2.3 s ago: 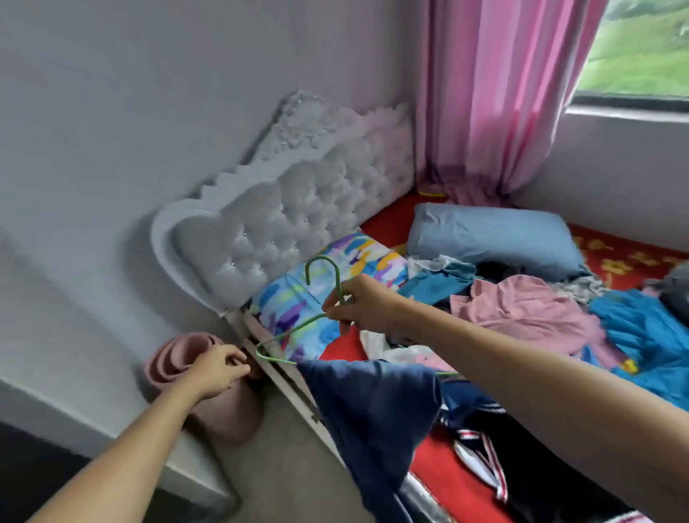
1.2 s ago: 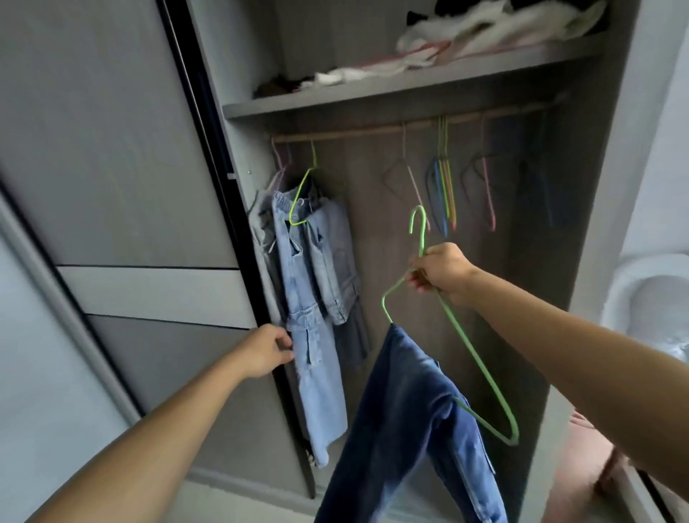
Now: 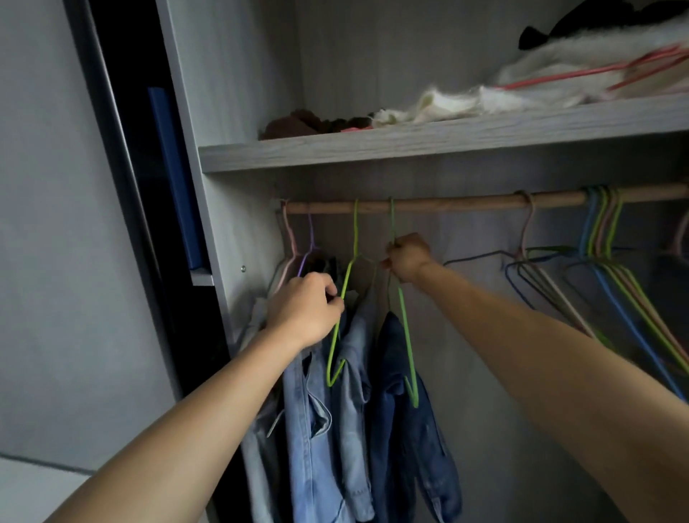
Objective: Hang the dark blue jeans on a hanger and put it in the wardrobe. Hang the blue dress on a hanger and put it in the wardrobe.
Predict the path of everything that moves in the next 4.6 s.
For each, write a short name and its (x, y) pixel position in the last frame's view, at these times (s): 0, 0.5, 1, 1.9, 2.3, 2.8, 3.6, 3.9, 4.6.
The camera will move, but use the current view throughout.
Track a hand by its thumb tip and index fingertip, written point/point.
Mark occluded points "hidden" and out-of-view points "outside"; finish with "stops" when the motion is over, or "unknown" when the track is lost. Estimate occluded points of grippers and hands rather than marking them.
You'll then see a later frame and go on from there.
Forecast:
dark blue jeans: (409, 431) (438, 447) (438, 447) hidden hidden hidden hidden hidden hidden
green hanger: (402, 302) (399, 339) (399, 339) hidden hidden hidden hidden hidden hidden
light pink hanger: (533, 280) (538, 304) (567, 298) hidden hidden hidden hidden hidden hidden
left hand: (340, 294)/(335, 290) (455, 273)/(446, 275) (464, 339)/(452, 335) unknown
right hand: (387, 252)/(389, 259) (524, 252)/(539, 236) (550, 251)/(544, 266) unknown

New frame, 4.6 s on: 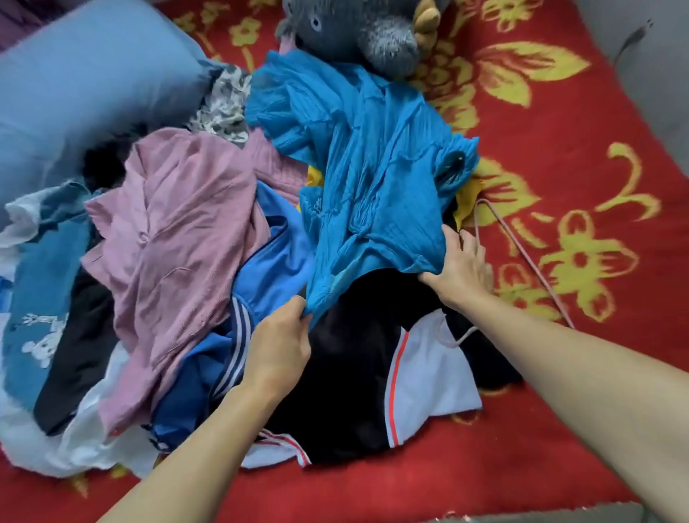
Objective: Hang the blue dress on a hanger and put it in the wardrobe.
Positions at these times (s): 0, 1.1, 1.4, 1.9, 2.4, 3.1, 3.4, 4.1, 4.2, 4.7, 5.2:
light pink hanger: (517, 270) (517, 270) (517, 270) (517, 270) (517, 270) (517, 270) (517, 270) (516, 287) (507, 295) (337, 226) (336, 222)
blue dress: (366, 178) outside hidden hidden hidden outside (264, 454) (293, 406) (291, 399) (277, 402) (254, 408)

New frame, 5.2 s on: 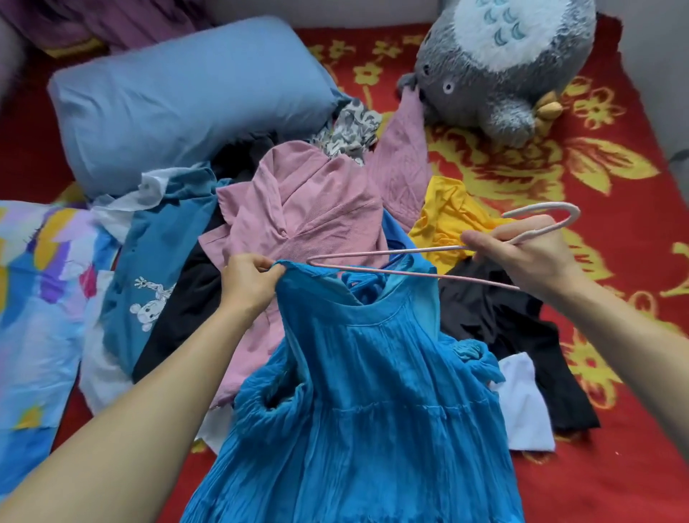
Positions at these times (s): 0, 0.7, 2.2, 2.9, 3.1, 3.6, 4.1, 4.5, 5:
light pink hanger: (458, 259) (332, 285) (338, 304) (379, 286) (379, 254) (115, 335) hidden hidden hidden
blue dress: (366, 410) (360, 405) (379, 432) (375, 454) (374, 476) hidden hidden hidden hidden
left hand: (283, 264)/(281, 268) (298, 284)/(260, 306) (295, 321)/(278, 346) (284, 314)/(269, 331) (293, 277)/(281, 294) unknown
right hand: (464, 232)/(472, 257) (407, 254)/(431, 259) (471, 291)/(464, 291) (411, 277)/(447, 300) (434, 236)/(473, 269) unknown

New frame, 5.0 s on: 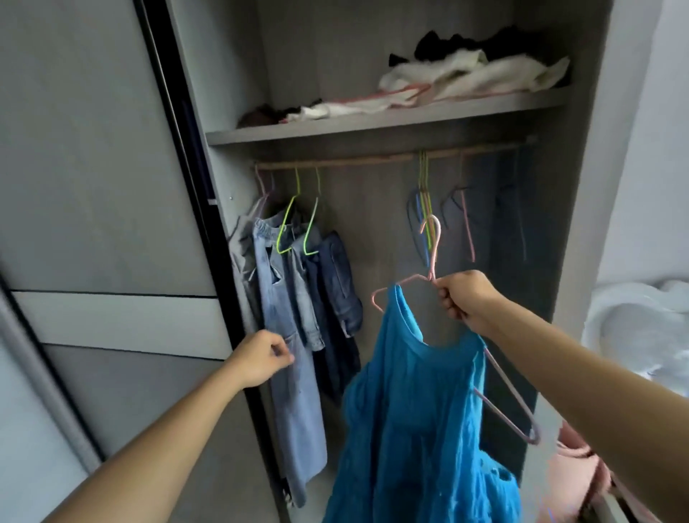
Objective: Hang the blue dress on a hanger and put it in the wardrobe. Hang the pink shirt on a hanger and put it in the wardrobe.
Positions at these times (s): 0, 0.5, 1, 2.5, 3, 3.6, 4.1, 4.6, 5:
light pink hanger: (441, 313) (371, 217) (327, 228) hidden hidden hidden hidden hidden hidden
blue dress: (420, 431) (373, 299) (350, 290) hidden hidden hidden hidden hidden hidden
left hand: (294, 359)/(286, 365) (288, 251)/(284, 253) (268, 241)/(265, 237) outside outside outside outside outside outside
right hand: (442, 289)/(437, 293) (371, 176)/(368, 178) (326, 201)/(320, 200) outside unknown

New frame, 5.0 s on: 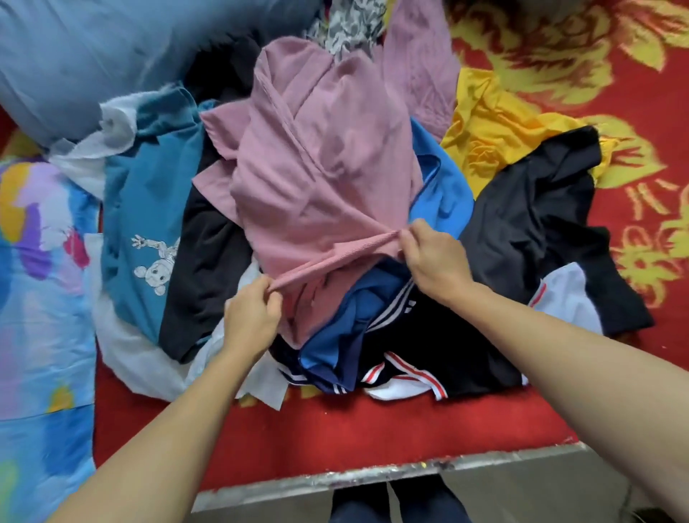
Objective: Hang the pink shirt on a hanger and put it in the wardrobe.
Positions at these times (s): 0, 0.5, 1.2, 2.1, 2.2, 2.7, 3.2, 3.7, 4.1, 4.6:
pink shirt: (318, 183) (395, 192) (390, 197) (491, 90) hidden hidden outside outside hidden hidden
left hand: (274, 293)/(275, 300) (329, 265)/(319, 249) (377, 289)/(385, 286) unknown
right hand: (405, 227)/(413, 240) (558, 266)/(559, 259) (473, 267)/(467, 282) unknown

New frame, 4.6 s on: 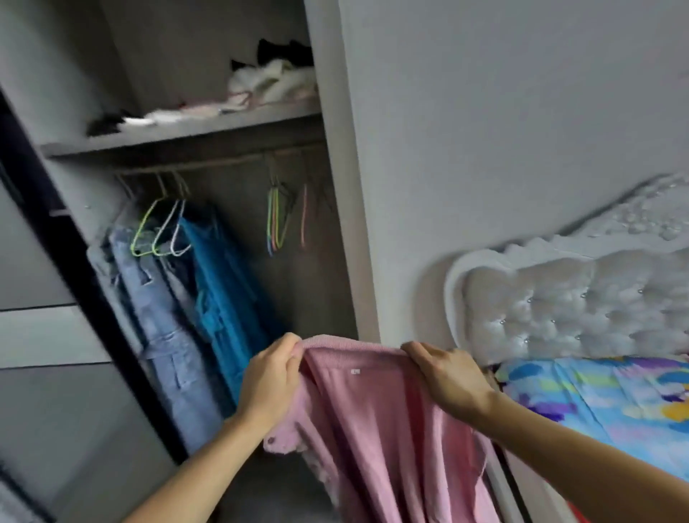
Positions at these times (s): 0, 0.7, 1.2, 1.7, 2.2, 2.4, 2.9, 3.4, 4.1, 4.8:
pink shirt: (388, 431) (190, 328) (186, 295) (183, 287) (181, 316) (178, 335) (154, 345) (113, 357) (99, 356) (134, 343)
blue hanger: (269, 219) (269, 219) (276, 217) (259, 198) (240, 234) (252, 271) (216, 323) (171, 332) (122, 323) (157, 291)
left hand: (298, 346)/(299, 358) (181, 263)/(187, 265) (169, 254)/(175, 258) (176, 250)/(183, 253) (177, 269)/(176, 277) (166, 278)/(165, 282) (157, 279)/(160, 289) (130, 290)/(127, 298) (72, 283)/(77, 291) (123, 267)/(107, 281)
right hand: (416, 370)/(406, 354) (232, 233)/(236, 230) (265, 187)/(268, 188) (243, 173)/(251, 171) (229, 207)/(223, 222) (237, 237)/(243, 250) (196, 285)/(204, 302) (159, 280)/(149, 296) (203, 315)/(211, 317) (195, 285)/(203, 287)

